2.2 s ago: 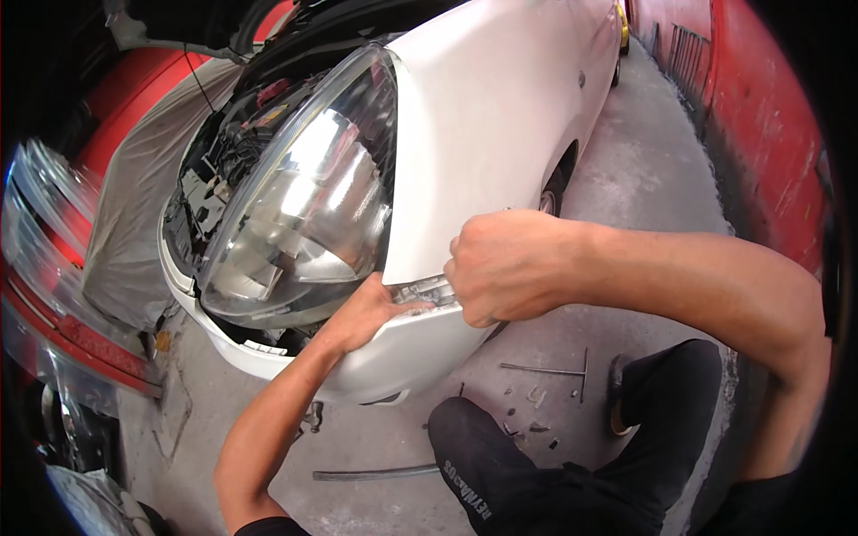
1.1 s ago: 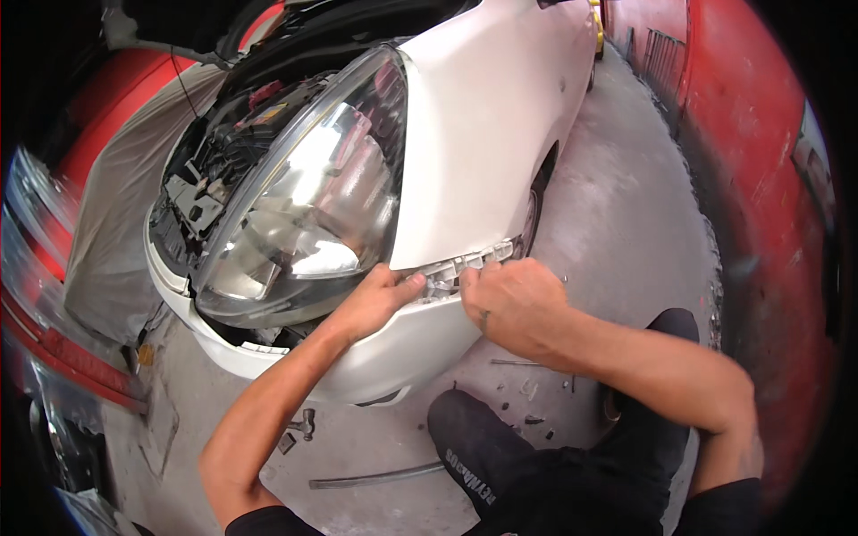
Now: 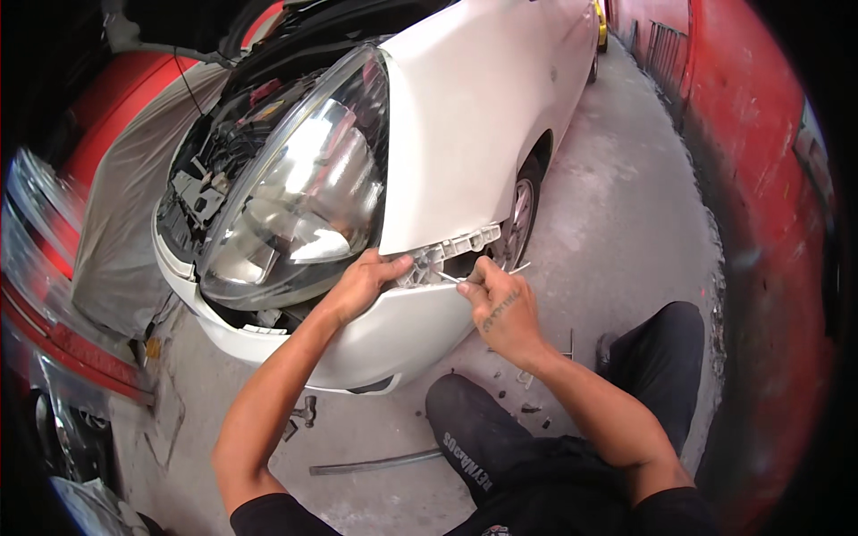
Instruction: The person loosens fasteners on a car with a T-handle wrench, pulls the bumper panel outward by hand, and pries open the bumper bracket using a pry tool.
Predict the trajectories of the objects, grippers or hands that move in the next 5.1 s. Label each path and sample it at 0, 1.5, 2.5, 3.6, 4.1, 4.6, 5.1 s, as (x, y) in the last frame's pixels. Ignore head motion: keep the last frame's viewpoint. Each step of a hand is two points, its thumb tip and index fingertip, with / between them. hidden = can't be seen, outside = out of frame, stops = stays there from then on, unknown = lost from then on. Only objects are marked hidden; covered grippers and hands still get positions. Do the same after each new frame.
silver metal wrench: (452, 279) (406, 253) (411, 252) (419, 250) (414, 253) (424, 243) (436, 239)
left hand: (410, 254)/(397, 262) (416, 258)/(425, 262) (421, 269)/(428, 265) (411, 253)/(416, 271) (410, 252)/(415, 275) (400, 224)/(413, 266) (402, 225)/(415, 270)
right hand: (464, 284)/(476, 282) (454, 258)/(447, 253) (460, 261)/(460, 259) (466, 269)/(461, 266) (460, 273)/(447, 266) (453, 276)/(454, 267) (443, 277)/(459, 259)

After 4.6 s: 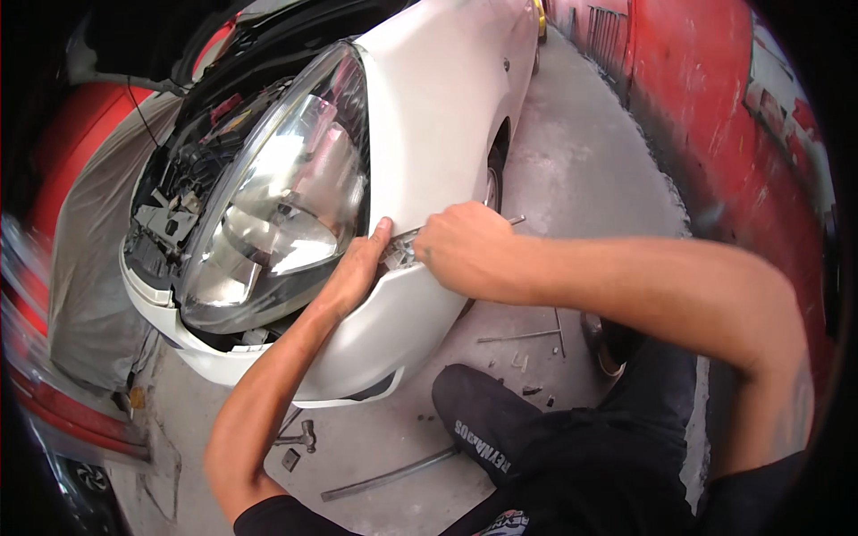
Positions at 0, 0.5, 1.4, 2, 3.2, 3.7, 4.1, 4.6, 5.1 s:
silver metal wrench: (412, 233) (420, 230) (427, 258) (434, 253) (405, 238) (430, 231) (434, 256) (438, 243) (430, 259)
white front bumper panel: (362, 346) (359, 350) (372, 346) (363, 343) (364, 337) (361, 340) (363, 344) (371, 338) (377, 334)
left hand: (385, 218)/(399, 262) (386, 219)/(402, 265) (405, 256)/(402, 263) (410, 248)/(404, 258) (400, 246)/(399, 266) (397, 239)/(396, 266) (396, 244)/(398, 263) (402, 254)/(398, 263) (402, 258)/(381, 256)
right hand: (445, 261)/(444, 253) (434, 265)/(445, 246) (434, 264)/(446, 276) (487, 279)/(476, 267) (452, 236)/(451, 236) (469, 251)/(472, 245) (457, 265)/(468, 260) (454, 254)/(451, 267) (469, 271)/(453, 262)

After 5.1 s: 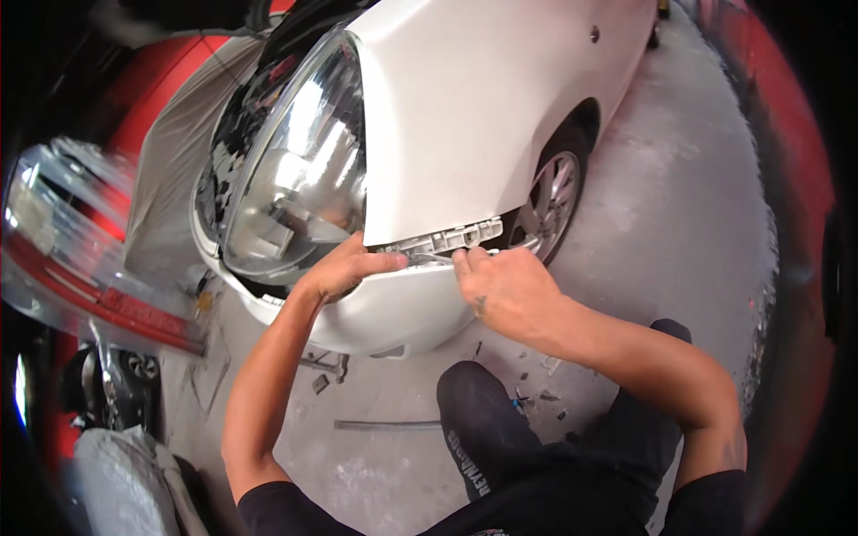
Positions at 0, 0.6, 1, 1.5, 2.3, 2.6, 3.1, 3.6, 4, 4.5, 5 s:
silver metal wrench: (438, 259) (438, 272) (463, 260) (423, 240) (430, 263) (424, 246) (440, 261) (441, 260) (454, 263) (404, 249) (425, 254)
white front bumper panel: (373, 319) (376, 315) (379, 312) (370, 314) (361, 324) (357, 318) (352, 321) (362, 319) (362, 319) (361, 320) (355, 318)
left hand: (406, 255)/(404, 240) (417, 256)/(391, 233) (412, 262)/(406, 235) (414, 256)/(424, 244) (419, 243)/(435, 253) (421, 236)/(434, 249) (409, 235)/(427, 249) (401, 218)/(417, 237) (405, 239)/(414, 241) (408, 254)/(416, 256) (411, 259)/(426, 255)
right hand: (477, 281)/(465, 266) (461, 289)/(447, 261) (509, 283)/(475, 252) (472, 264)/(481, 259) (457, 290)/(468, 281) (450, 286)/(455, 278) (461, 276)/(462, 268) (453, 267)/(466, 270) (478, 275)/(485, 271) (442, 260)/(454, 262) (453, 284)/(462, 278)

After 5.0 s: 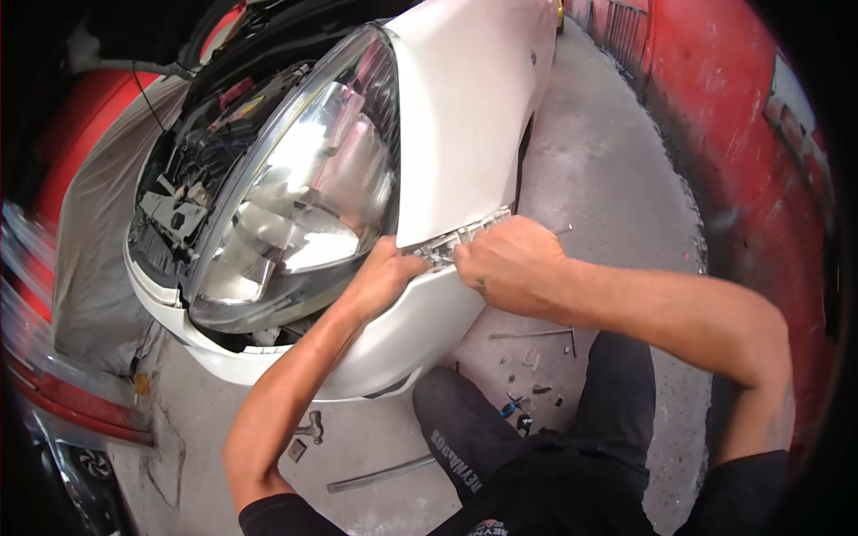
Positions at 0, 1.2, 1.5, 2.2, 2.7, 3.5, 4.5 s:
silver metal wrench: (448, 256) (466, 253) (451, 240) (446, 243) (469, 232) (460, 270) (439, 255)
white front bumper panel: (373, 346) (388, 343) (395, 337) (381, 346) (375, 349) (376, 354) (374, 359)
left hand: (427, 268)/(436, 263) (433, 255)/(428, 262) (435, 253)/(430, 262) (428, 250)/(430, 267) (435, 247)/(444, 257) (441, 242)/(437, 260) (434, 256)/(449, 252)
right hand: (485, 277)/(488, 271) (506, 264)/(482, 255) (502, 252)/(488, 247) (483, 271)/(488, 272) (521, 243)/(509, 241) (482, 282)/(490, 292) (474, 304)/(466, 288)

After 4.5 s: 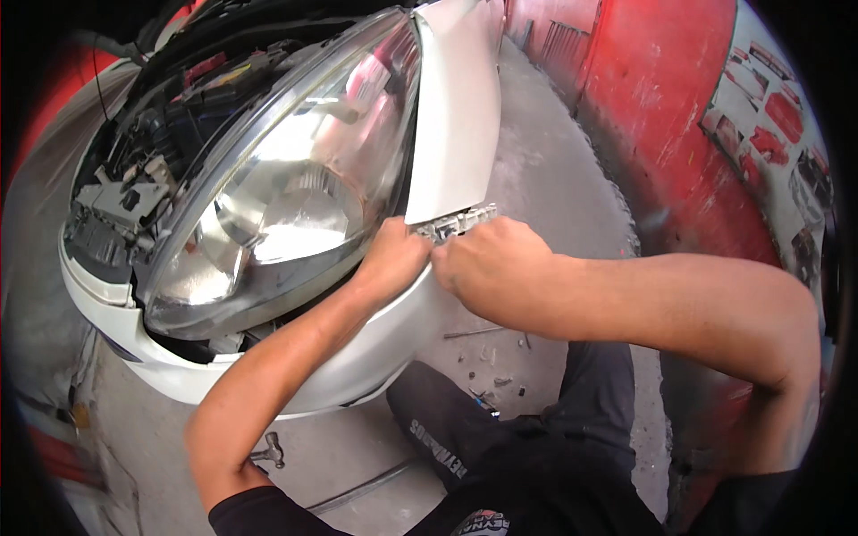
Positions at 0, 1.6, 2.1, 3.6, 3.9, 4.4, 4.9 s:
silver metal wrench: (441, 236) (480, 243) hidden (454, 251) (460, 240) (458, 215) (457, 216)
white front bumper panel: (362, 355) (370, 345) (369, 341) (385, 329) stops
right hand: (480, 281)/(468, 268) (531, 278)/(501, 242) (581, 249)/(579, 251) (484, 309)/(474, 253) (509, 290)/(479, 230) (512, 222)/(474, 203) (503, 231)/(485, 217)

